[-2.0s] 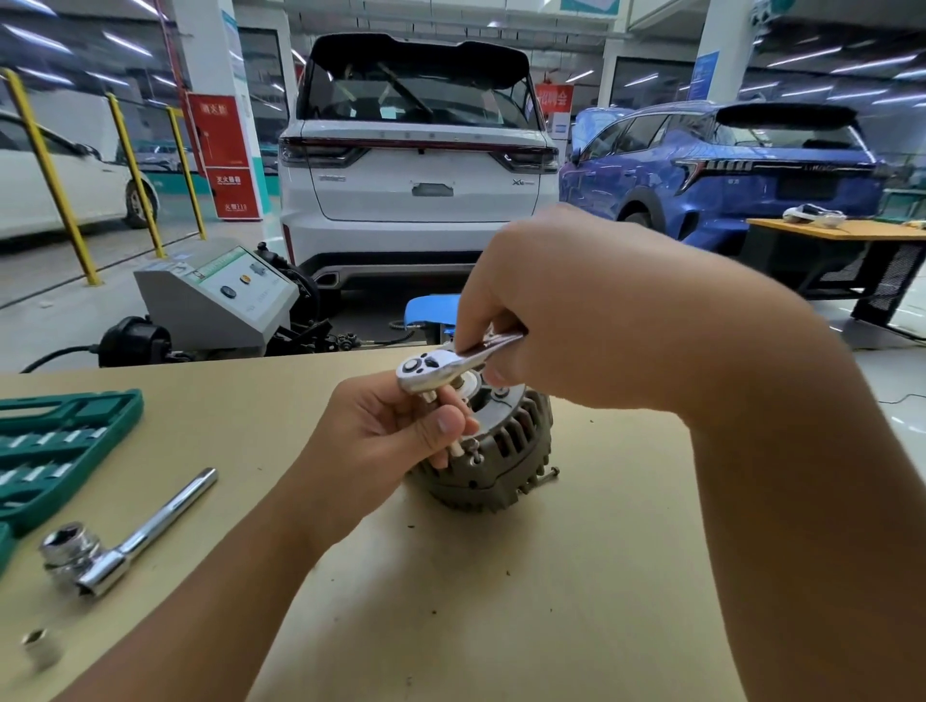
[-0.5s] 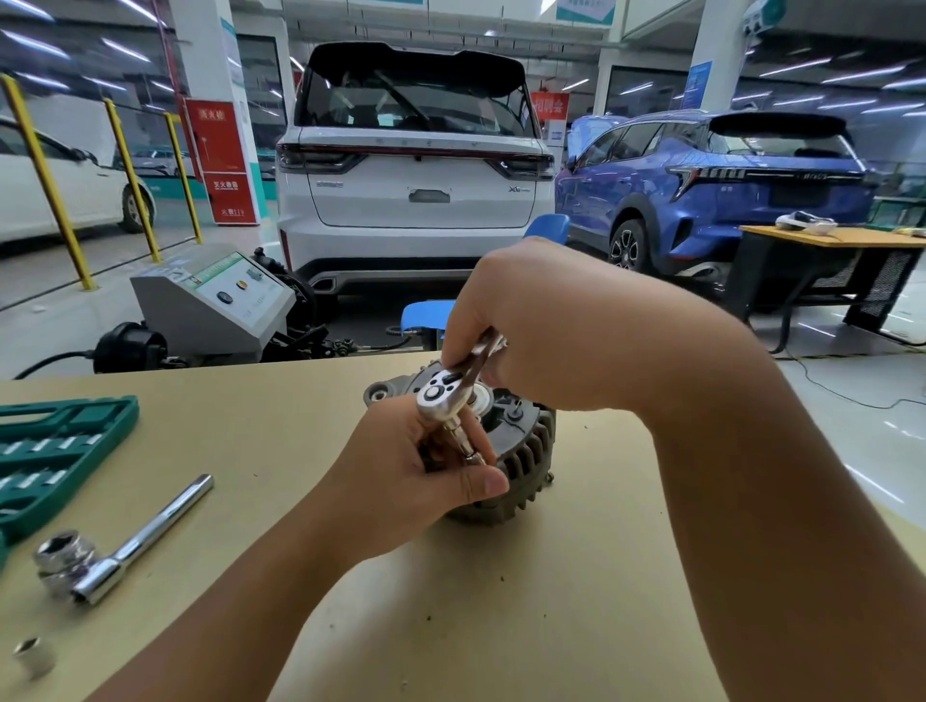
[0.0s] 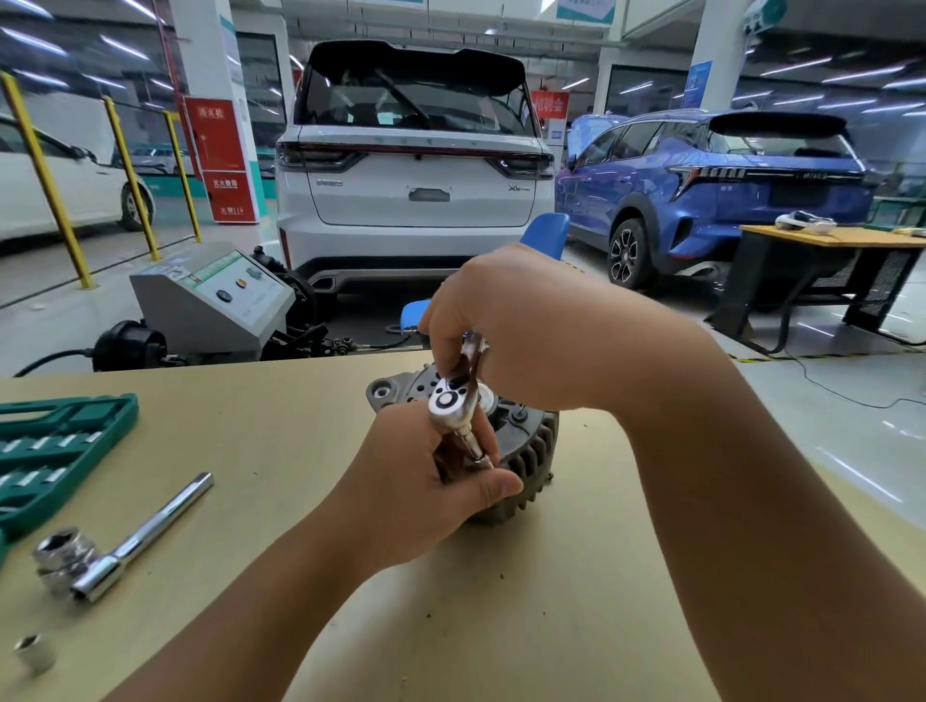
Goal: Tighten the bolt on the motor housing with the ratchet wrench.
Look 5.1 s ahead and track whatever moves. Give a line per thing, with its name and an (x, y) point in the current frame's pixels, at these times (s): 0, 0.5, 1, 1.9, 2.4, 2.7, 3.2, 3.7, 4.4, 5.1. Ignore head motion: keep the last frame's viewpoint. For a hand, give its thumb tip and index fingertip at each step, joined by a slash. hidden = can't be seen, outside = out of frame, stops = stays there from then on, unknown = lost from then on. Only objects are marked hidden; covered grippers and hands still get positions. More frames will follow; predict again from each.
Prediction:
chrome ratchet wrench with black handle: (463, 384) (472, 390) (482, 413) (471, 385) (454, 378) (462, 386) (434, 371) (458, 372) (451, 380) (464, 387)
left hand: (518, 477)/(491, 458) (517, 471)/(494, 456) (527, 471)/(502, 446) (486, 443)/(493, 432) (488, 455)/(485, 444) (492, 446)/(485, 442) (479, 443)/(464, 430) (479, 411)/(473, 415) (501, 432)/(496, 421) (519, 446)/(500, 438)
right hand: (483, 355)/(440, 384) (501, 355)/(451, 385) (511, 365)/(463, 386) (486, 376)/(440, 389) (478, 343)/(433, 363) (485, 375)/(456, 380) (454, 332)/(405, 338) (501, 347)/(445, 357) (481, 340)/(465, 367) (491, 335)/(451, 355)

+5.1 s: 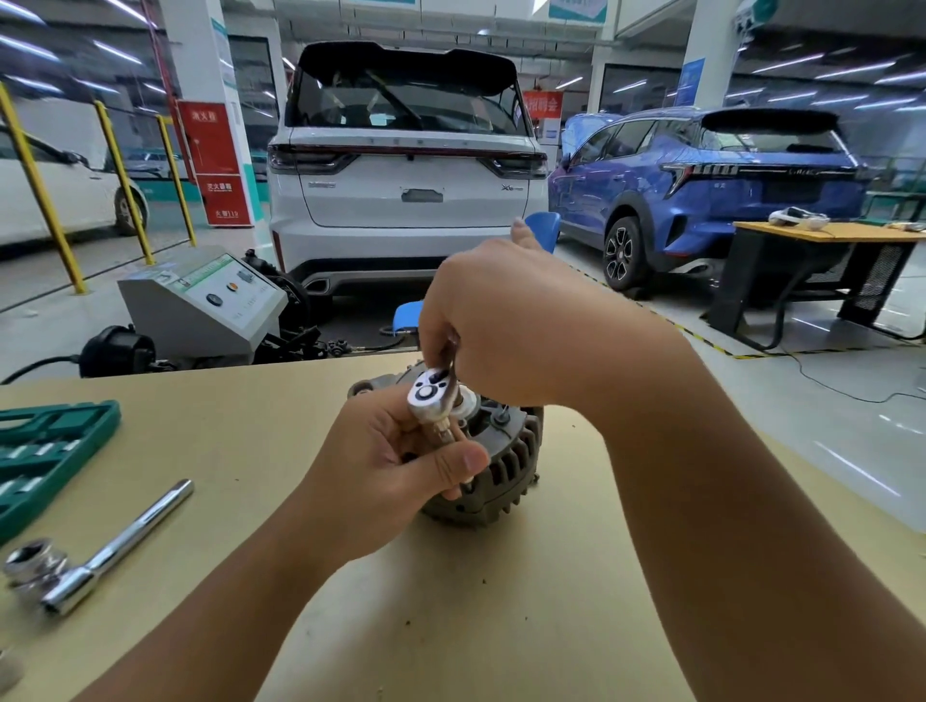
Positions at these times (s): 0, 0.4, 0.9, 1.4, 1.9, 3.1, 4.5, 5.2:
chrome ratchet wrench with black handle: (438, 389) (435, 373) (439, 377) (419, 360) (439, 366) (449, 373) (420, 365) (432, 364)
left hand: (494, 449)/(475, 441) (456, 427)/(446, 425) (477, 443)/(465, 440) (461, 437)/(446, 434) (480, 429)/(456, 433) (467, 439)/(460, 428) (460, 437)/(443, 429) (455, 416)/(436, 426)
right hand: (467, 335)/(427, 356) (483, 338)/(471, 351) (460, 336)/(429, 363) (458, 329)/(397, 341) (474, 354)/(478, 361) (489, 349)/(471, 372) (462, 338)/(413, 358) (461, 351)/(459, 359)

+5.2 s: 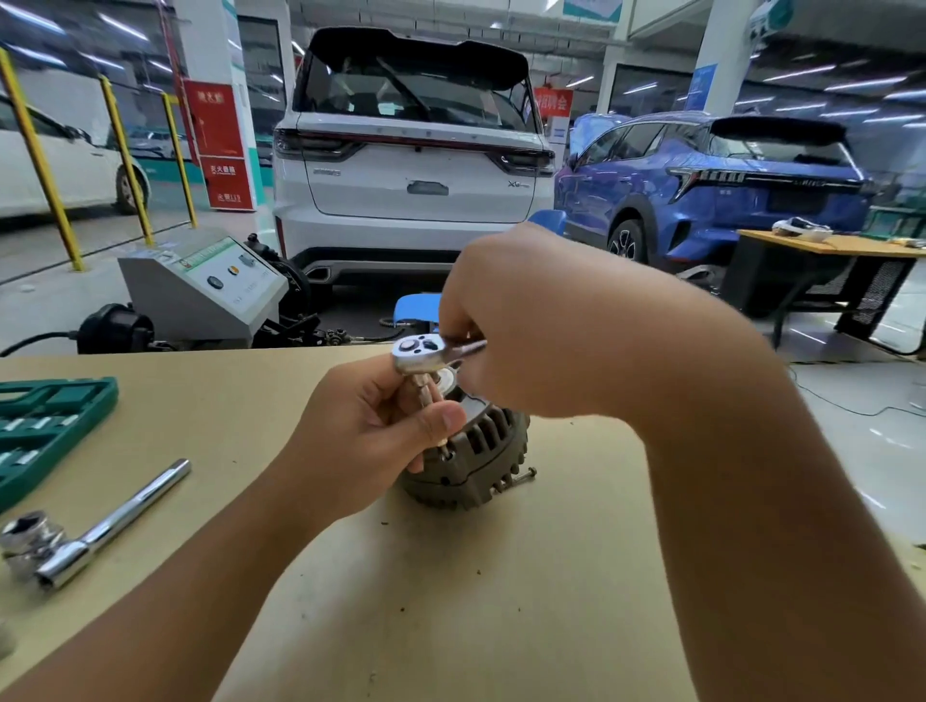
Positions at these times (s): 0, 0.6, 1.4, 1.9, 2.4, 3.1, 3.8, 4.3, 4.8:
chrome ratchet wrench with black handle: (438, 353) (441, 357) (474, 324) (474, 366) (461, 370) (448, 350) (438, 363) (450, 367) (557, 459)
grey metal motor housing (alternator): (472, 440) (472, 440) (472, 440) (472, 440) (472, 440) (472, 440) (472, 440) (472, 440) (438, 419)
left hand: (459, 406)/(439, 416) (475, 406)/(447, 421) (413, 331)/(424, 321) (472, 424)/(457, 414) (463, 430)/(455, 408) (446, 402)/(446, 387) (452, 416)/(453, 406) (471, 432)/(475, 420) (414, 396)/(373, 374)
right hand: (468, 342)/(466, 349) (450, 354)/(471, 368) (446, 286)/(461, 332) (433, 328)/(456, 351) (458, 397)/(419, 359) (465, 342)/(444, 335) (472, 345)/(438, 354) (407, 400)/(395, 368) (513, 481)/(530, 490)

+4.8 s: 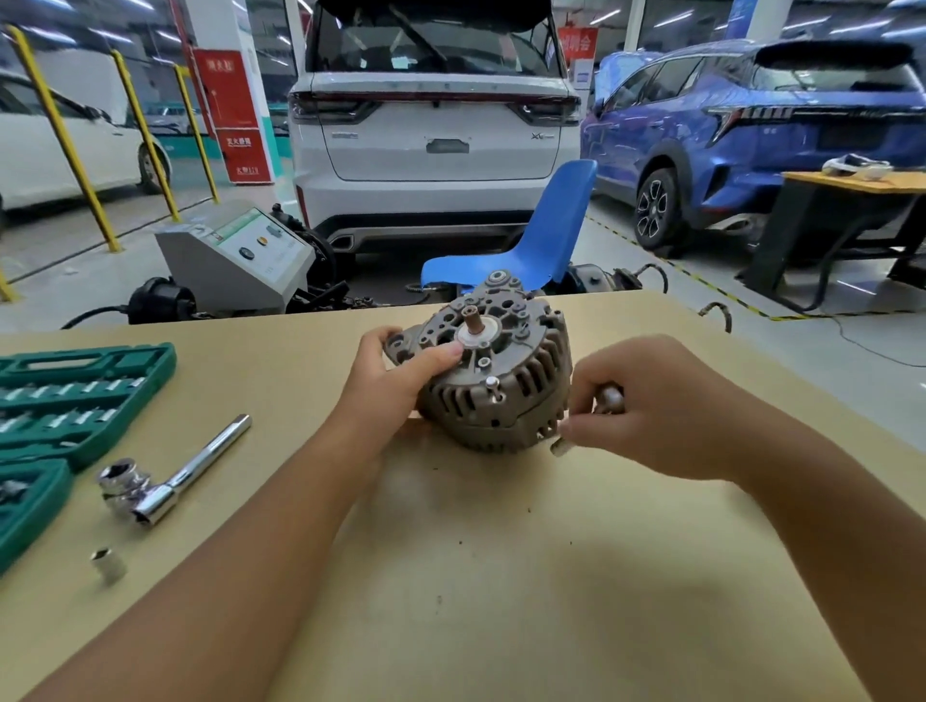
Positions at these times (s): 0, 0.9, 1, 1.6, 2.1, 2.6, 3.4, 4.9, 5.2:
chrome ratchet wrench with black handle: (608, 401) (610, 387) (585, 404) (587, 365) (560, 364) (545, 376) (511, 215) (497, 294) (499, 298)
grey metal motor housing (alternator): (489, 365) (435, 360) (438, 361) (448, 336) (435, 345) (421, 339) (453, 333) (441, 331) (438, 325)
left hand: (461, 345)/(417, 329) (423, 331)/(358, 297) (429, 325)/(379, 294) (489, 401)/(426, 292) (458, 434)/(392, 318) (434, 402)/(411, 385) (465, 301)/(469, 298) (472, 367)/(455, 362) (472, 370)/(451, 368)
right hand: (562, 424)/(582, 431) (561, 402)/(552, 377) (542, 420)/(537, 396) (549, 375)/(564, 339) (534, 380)/(550, 341) (514, 394)/(544, 357) (495, 229)/(493, 202) (468, 334)/(459, 287) (452, 328)/(483, 300)

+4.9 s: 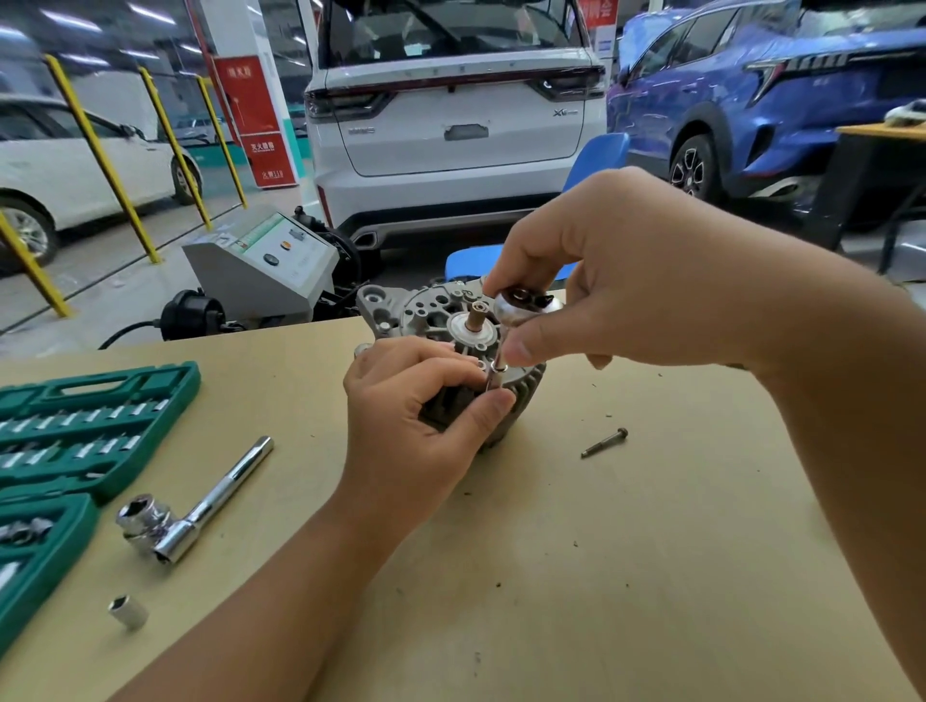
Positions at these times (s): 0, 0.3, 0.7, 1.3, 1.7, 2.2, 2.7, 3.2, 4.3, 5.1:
chrome ratchet wrench with black handle: (530, 307) (532, 309) (520, 327) (501, 343) (502, 345) (500, 329) (533, 330) (520, 365) (501, 332) (512, 338)
grey metal motor housing (alternator): (466, 355) (461, 349) (463, 334) (457, 357) stops
left hand: (504, 387)/(484, 380) (504, 390)/(480, 387) (508, 362)/(495, 384) (495, 375)/(487, 383) (493, 371)/(488, 381) (474, 354)/(464, 373) (504, 393)/(485, 373) (495, 378)/(478, 380) (506, 359)/(495, 382) (510, 363)/(495, 374)
right hand: (497, 357)/(484, 300) (479, 348)/(513, 312) (481, 381)/(491, 334) (526, 329)/(507, 328) (523, 338)/(511, 336) (499, 349)/(528, 354) (513, 349)/(522, 323) (506, 389)/(512, 370) (533, 317)/(513, 321) (533, 328)/(516, 325)

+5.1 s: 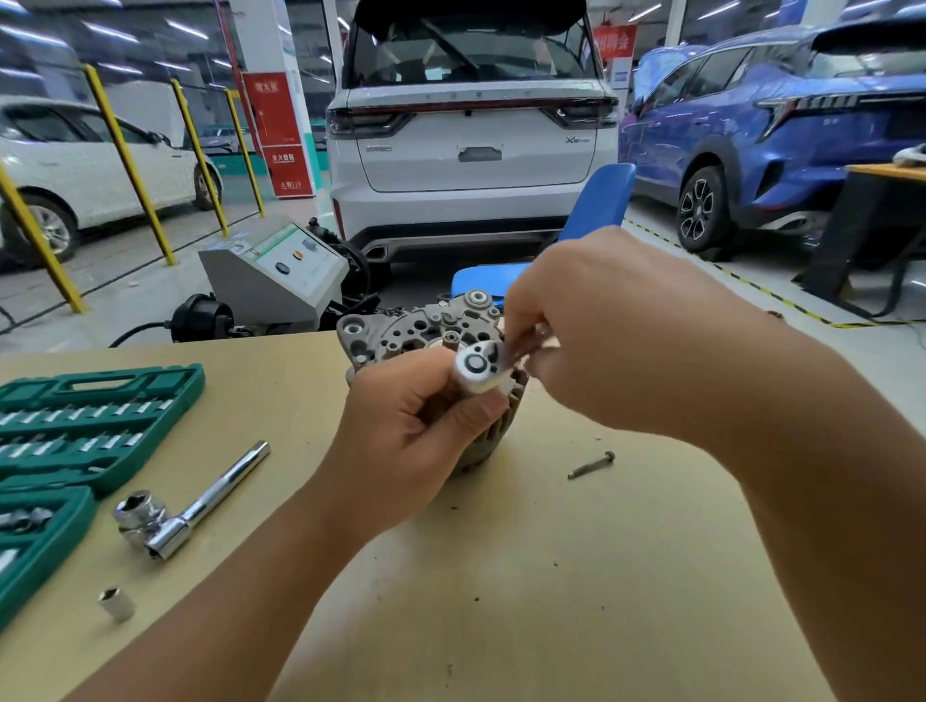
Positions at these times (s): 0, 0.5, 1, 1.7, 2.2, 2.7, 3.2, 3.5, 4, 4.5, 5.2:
chrome ratchet wrench with black handle: (499, 359) (499, 373) (503, 394) (512, 412) (495, 361) (491, 378) (495, 376) (491, 408) (490, 364) (488, 364) (495, 356)
left hand: (495, 383)/(482, 392) (490, 385)/(472, 402) (487, 399)/(492, 402) (485, 402)/(486, 389) (489, 392)/(486, 389) (492, 401)/(487, 395) (476, 392)/(484, 393) stops
right hand: (518, 351)/(502, 347) (504, 395)/(549, 380) (515, 403)/(536, 393) (498, 437)/(549, 398) (526, 347)/(498, 347) (490, 406)/(533, 387) (512, 386)/(511, 385) (475, 421)/(523, 404) (530, 358)/(495, 363) (488, 378)/(502, 370) (519, 354)/(512, 346)

